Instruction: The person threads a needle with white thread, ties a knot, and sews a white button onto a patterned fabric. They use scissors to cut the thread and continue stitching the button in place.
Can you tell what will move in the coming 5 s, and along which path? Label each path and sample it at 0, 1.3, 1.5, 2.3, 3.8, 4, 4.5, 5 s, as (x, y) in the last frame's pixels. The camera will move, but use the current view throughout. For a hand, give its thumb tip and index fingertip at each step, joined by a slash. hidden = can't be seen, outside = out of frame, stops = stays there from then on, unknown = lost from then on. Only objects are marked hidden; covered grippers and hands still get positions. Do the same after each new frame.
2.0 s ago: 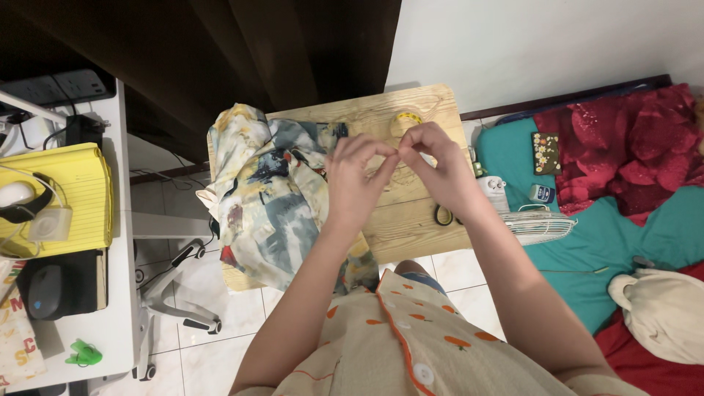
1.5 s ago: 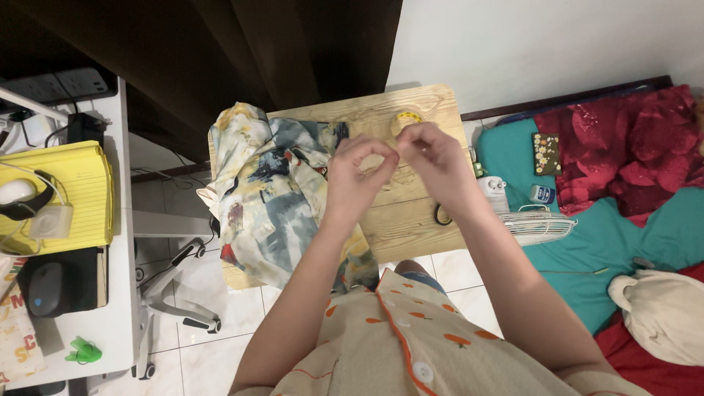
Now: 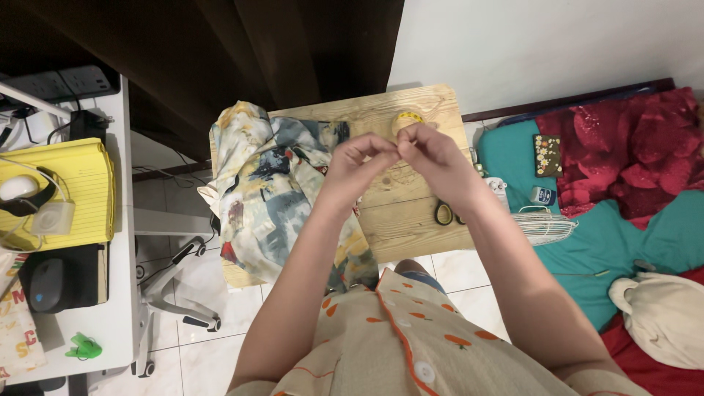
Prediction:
sewing needle: (397, 151) (403, 152) (398, 159) hidden (368, 149) (383, 141) (438, 99) (443, 95)
white thread: (398, 146) (408, 141) (416, 138) (424, 98) (368, 154) (374, 149) (392, 138) (394, 138)
left hand: (395, 156)/(396, 156) (402, 160)/(401, 158) (398, 165)/(397, 163) (338, 168)/(337, 167) (364, 152)/(356, 155) (360, 162)/(354, 162) (353, 177)/(349, 177) (348, 176)/(348, 175)
right hand: (402, 147)/(398, 150) (415, 125)/(410, 133) (443, 98)/(434, 106) (508, 35)/(500, 44) (375, 147)/(372, 156) (389, 134)/(387, 147) (432, 103)/(429, 114) (442, 98)/(436, 110)

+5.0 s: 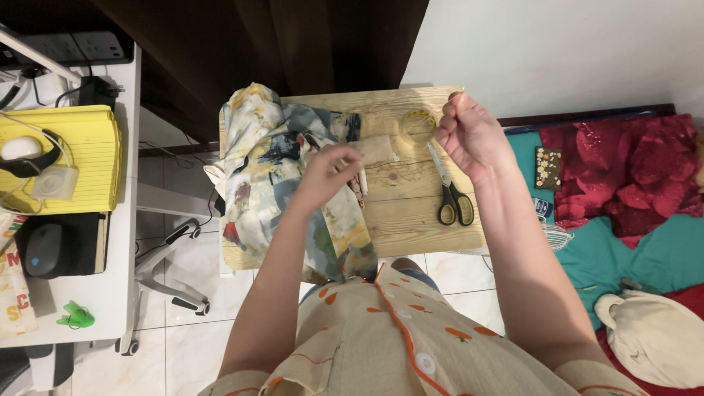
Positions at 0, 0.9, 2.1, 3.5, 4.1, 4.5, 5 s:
sewing needle: (463, 90) (433, 119) (431, 90) (453, 101) (426, 116) hidden hidden
white thread: (409, 130) (388, 148) (413, 161) (403, 161) (403, 151) (402, 144) (412, 160)
left hand: (358, 165)/(358, 164) (341, 162)/(344, 172) (399, 171)/(404, 164) (367, 163)/(370, 161) (374, 151)/(368, 142) (399, 149)/(401, 135) (393, 173)/(399, 173)
right hand: (461, 93)/(454, 105) (438, 121)/(430, 129) (434, 89)/(425, 100) (443, 103)/(435, 113) (421, 124)/(419, 126) (414, 129)/(402, 116) (429, 115)/(422, 104)

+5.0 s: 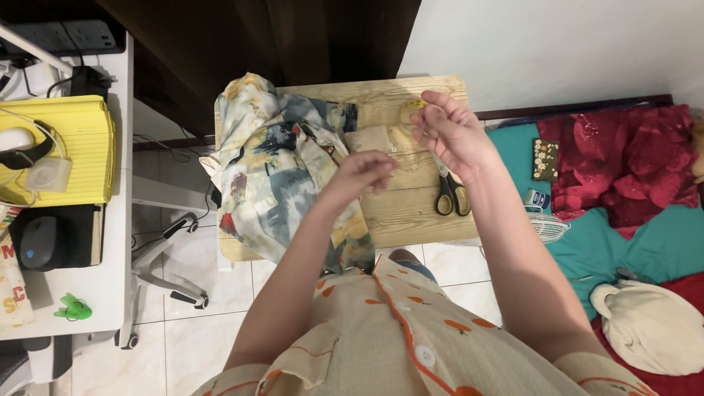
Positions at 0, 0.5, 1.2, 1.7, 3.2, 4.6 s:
patterned fabric shirt: (286, 175) (286, 175) (286, 175) (286, 175) (279, 172) (261, 170)
sewing needle: hidden hidden (473, 75) (467, 90) hidden hidden
left hand: (392, 167)/(398, 167) (374, 166)/(376, 169) (356, 159)/(357, 163) (331, 148)/(330, 149) (277, 185)/(248, 169) (280, 186)/(255, 169)
right hand: (428, 108)/(422, 97) (438, 109)/(438, 107) (473, 76)/(465, 81) (469, 92)/(466, 97) (342, 184)/(342, 184) (310, 172)/(308, 173)

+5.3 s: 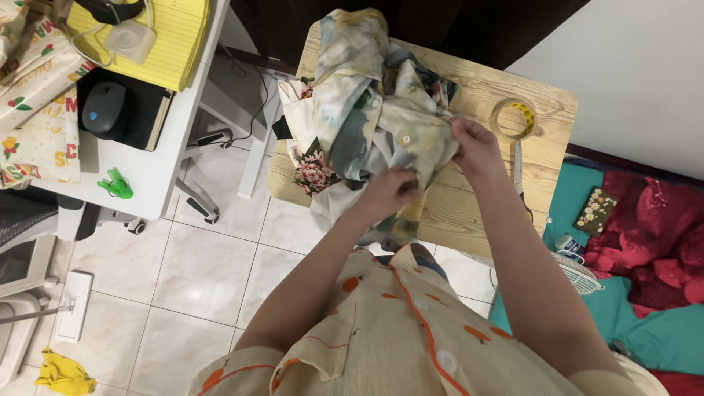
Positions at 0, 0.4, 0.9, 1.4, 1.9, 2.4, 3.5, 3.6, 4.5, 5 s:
patterned fabric shirt: (380, 130) (385, 130) (387, 128) (389, 125) (402, 123) (396, 122) (399, 115) stops
small white button: (479, 148) (479, 148) (479, 148) (479, 148) (479, 148) (479, 148) hidden hidden (470, 146) (460, 150)
left hand: (415, 190)/(412, 184) (351, 146)/(347, 140) (428, 171)/(420, 176) (444, 165)/(444, 141) (458, 156)/(467, 120) (439, 153)/(441, 132) (439, 152)/(438, 139) (439, 152)/(438, 139) (458, 154)/(459, 131) (456, 160)/(455, 134)
right hand: (456, 123)/(451, 122) (456, 129)/(451, 127) (461, 128)/(453, 126) (475, 139)/(468, 136) (489, 151)/(484, 152) (485, 161)/(481, 159) (472, 156)/(477, 152) (470, 157)/(475, 154) (480, 148)/(475, 149) (468, 154)/(466, 152)

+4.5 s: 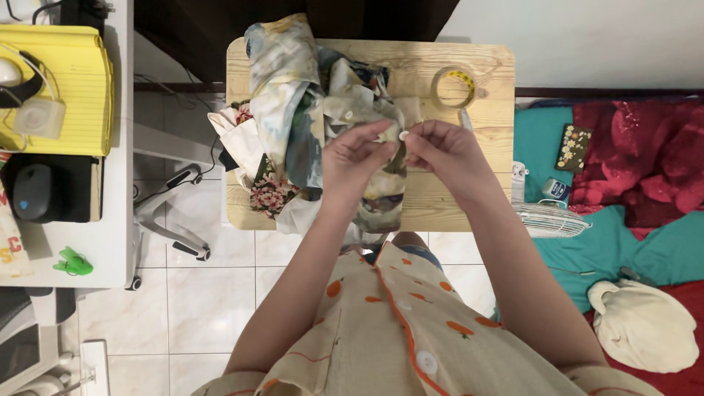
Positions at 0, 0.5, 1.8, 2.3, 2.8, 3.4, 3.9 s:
left hand: (392, 148)/(387, 124) (391, 156)/(382, 129) (380, 141)/(379, 132) (382, 153)/(375, 128) (377, 161)/(372, 127) (396, 139)/(396, 122) (397, 146)/(396, 123)
right hand: (410, 138)/(407, 138) (401, 147)/(400, 143) (390, 159)/(390, 135) (391, 152)/(393, 135) (396, 152)/(393, 135) (411, 139)/(406, 136) (414, 137)/(407, 136)

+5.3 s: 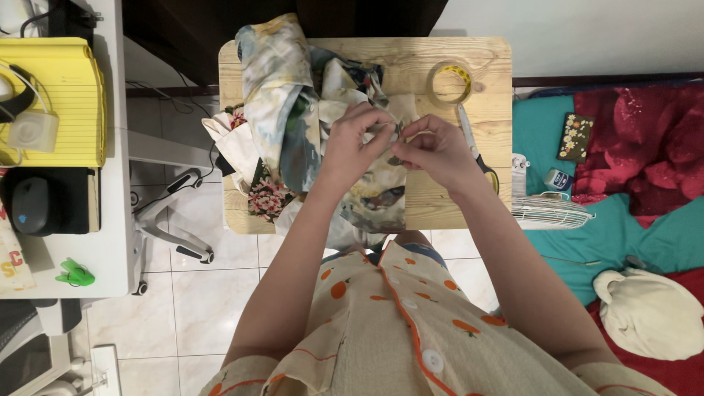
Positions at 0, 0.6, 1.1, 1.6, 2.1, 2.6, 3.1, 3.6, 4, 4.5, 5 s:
small white button: (394, 136) hidden hidden hidden hidden hidden (381, 127) (381, 125) (383, 128) (386, 129) (381, 137)
sewing needle: (398, 133) hidden hidden hidden hidden (379, 135) (391, 135) (390, 134) hidden hidden hidden
left hand: (391, 129)/(390, 122) (385, 136)/(385, 130) (381, 138)/(382, 132) (378, 142)/(376, 135) (377, 140)/(373, 134) (375, 142)/(372, 135) (377, 134)/(376, 129) (375, 134)/(374, 125) (376, 138)/(373, 127) (372, 133)/(371, 126) (368, 133)/(368, 140)
right hand: (397, 149)/(405, 139) (394, 152)/(395, 136) (391, 152)/(397, 139) (386, 153)/(391, 146) (384, 148)/(387, 146) (386, 146)/(385, 143) (390, 148)/(392, 139) (389, 147)/(390, 138) (385, 147)/(391, 136) (385, 146)/(388, 127) (383, 150)/(384, 131)

